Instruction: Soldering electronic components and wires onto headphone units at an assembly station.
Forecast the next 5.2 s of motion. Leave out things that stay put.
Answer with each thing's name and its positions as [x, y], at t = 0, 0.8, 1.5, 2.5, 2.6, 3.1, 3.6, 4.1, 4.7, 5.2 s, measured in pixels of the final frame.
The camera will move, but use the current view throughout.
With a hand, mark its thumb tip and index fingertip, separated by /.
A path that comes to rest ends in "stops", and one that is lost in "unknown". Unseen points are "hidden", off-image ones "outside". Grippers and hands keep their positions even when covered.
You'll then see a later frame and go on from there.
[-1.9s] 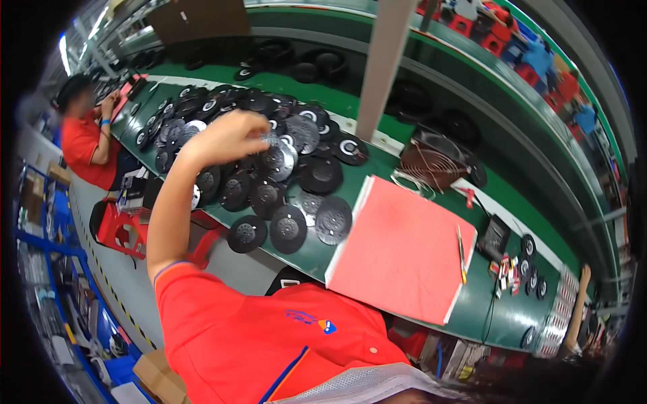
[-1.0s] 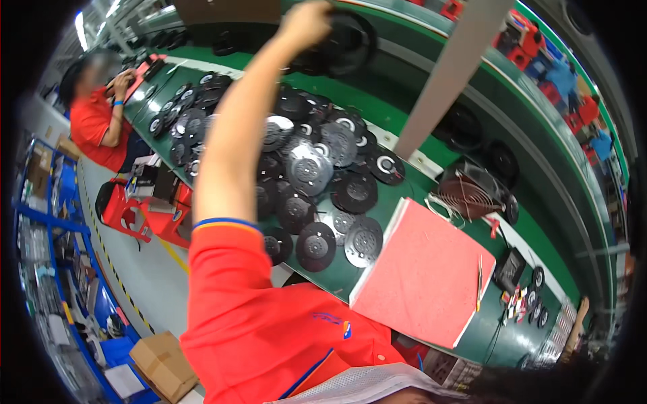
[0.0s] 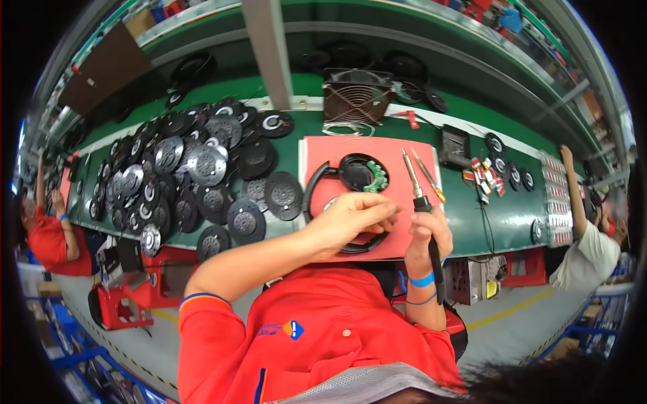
black headphones with green circuit board: [346, 202] [346, 202] [344, 207] [336, 210] [335, 210] [339, 207] [348, 209] [354, 209] [354, 210] [334, 210]
soldering iron: [423, 207] [390, 206] [391, 174] [368, 163] [366, 158] [370, 153] [366, 147] [369, 145] [380, 148] [375, 161]
round black speaker plate: hidden hidden [268, 167] [281, 205] [282, 206] [283, 191] [283, 173] [283, 173] [283, 173] hidden
round black speaker plate: hidden hidden hidden hidden hidden hidden hidden hidden [236, 291] [292, 180]
left hand: [390, 206]/[399, 210] [367, 201]/[377, 198] [274, 139]/[266, 140] [327, 167]/[324, 169] [329, 170]/[328, 169] [330, 158]/[331, 154] [288, 111]/[283, 100] [244, 260]/[235, 256] [231, 292]/[233, 286] [306, 184]/[308, 148]
right hand: [415, 231]/[413, 215] [387, 244]/[382, 218] [375, 197]/[379, 181] [348, 182]/[353, 164] [344, 177]/[352, 157] [348, 170]/[355, 156] [359, 157]/[355, 151] [361, 160]/[358, 155] [367, 166]/[366, 161] [350, 183]/[359, 176]

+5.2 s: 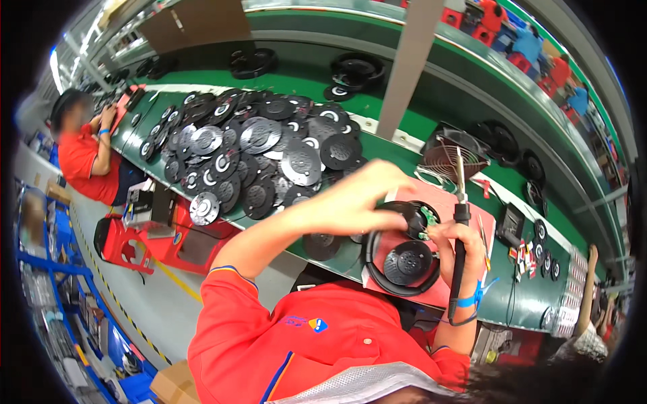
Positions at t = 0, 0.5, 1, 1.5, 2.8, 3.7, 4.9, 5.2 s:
soldering iron: [461, 222] [470, 221] [474, 223] [465, 223] [459, 259] stops
round black speaker plate: [396, 215] [401, 256] [408, 262] stops
left hand: [399, 221]/[412, 191] [439, 229]/[435, 237] [441, 227]/[440, 231] [436, 219]/[436, 220] [415, 225]/[414, 223] stops
right hand: [432, 232]/[446, 231] [437, 237]/[459, 222] [445, 227]/[460, 221] [437, 229]/[453, 222] [462, 252]/[452, 255] [455, 249]/[447, 253] stops

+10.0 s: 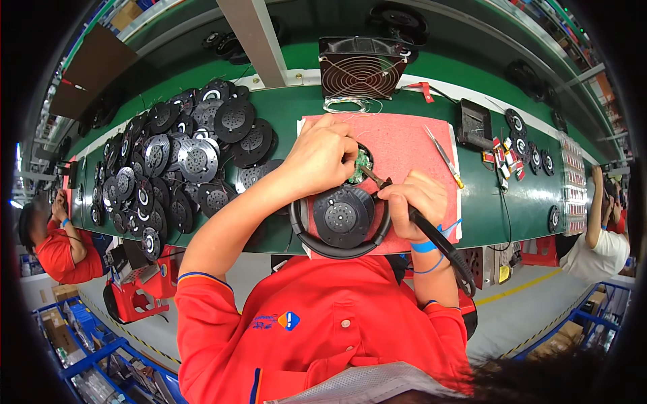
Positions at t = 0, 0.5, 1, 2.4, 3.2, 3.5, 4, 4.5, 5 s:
soldering iron: [403, 202] [510, 185] [499, 170] [398, 159] [395, 166] [393, 176] [422, 204] [395, 204] [396, 204]
left hand: [347, 163]/[345, 161] [342, 162]/[340, 159] [330, 168]/[332, 159] [346, 183]/[349, 181] [348, 184]/[346, 184] [338, 174]/[334, 172] [341, 173]/[337, 173] stops
right hand: [389, 190]/[387, 195] [500, 177]/[509, 170] [492, 168]/[493, 163] [362, 183]/[383, 173] [363, 190]/[379, 181] [367, 195]/[374, 192] [421, 237]/[413, 191] [390, 202]/[380, 195] [385, 199]/[379, 197]

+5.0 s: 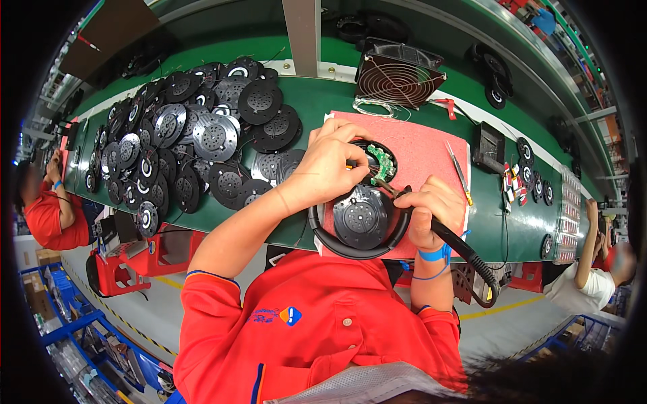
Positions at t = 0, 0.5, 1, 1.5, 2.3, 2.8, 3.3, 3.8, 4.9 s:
black headphones with green circuit board: [361, 202] [361, 202] [361, 202] [361, 202] [361, 202] [361, 202] [361, 202] [364, 205] [533, 99]
soldering iron: [422, 211] [424, 210] [424, 211] [432, 211] [431, 211] [425, 212] [427, 209] [413, 238] [540, 149]
round black speaker plate: [362, 218] [362, 218] [362, 218] [362, 218] [362, 218] [362, 218] [362, 218] [369, 214] [546, 125]
right hand: [416, 205]/[403, 202] [428, 207]/[410, 201] [426, 204]/[409, 200] [442, 206]/[417, 202] [443, 205]/[418, 202] [427, 202]/[410, 201] [430, 201]/[413, 198] [392, 250]/[400, 249] [528, 153]/[536, 144]

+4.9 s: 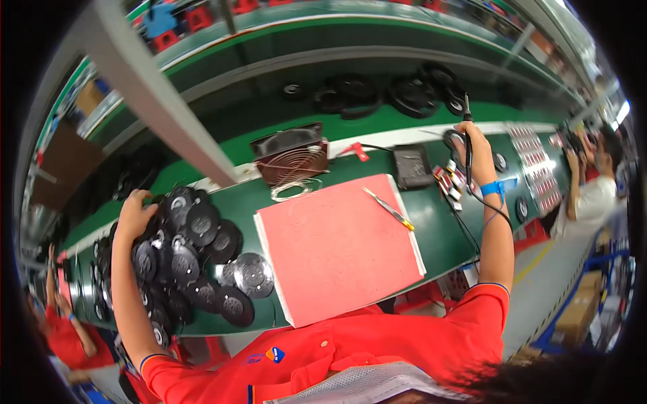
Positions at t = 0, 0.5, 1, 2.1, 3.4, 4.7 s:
soldering iron: [467, 131] [487, 208] [471, 204] [480, 204] [351, 246] [380, 248]
black headphones: [137, 174] [158, 176] [178, 152] [176, 169] stops
black headphones with circuit board and battery: hidden [119, 187] [119, 187] [119, 187] [322, 244] [325, 241]
left hand: [153, 207]/[149, 197] [183, 168]/[181, 156] [150, 161]/[149, 157] [120, 247]/[116, 232] [309, 243]/[310, 235] [265, 252]/[263, 251]
right hand: [458, 142]/[461, 129] [485, 210]/[487, 198] [464, 201]/[467, 192] [472, 200]/[472, 194] [327, 254]/[330, 255] [362, 279]/[368, 259]

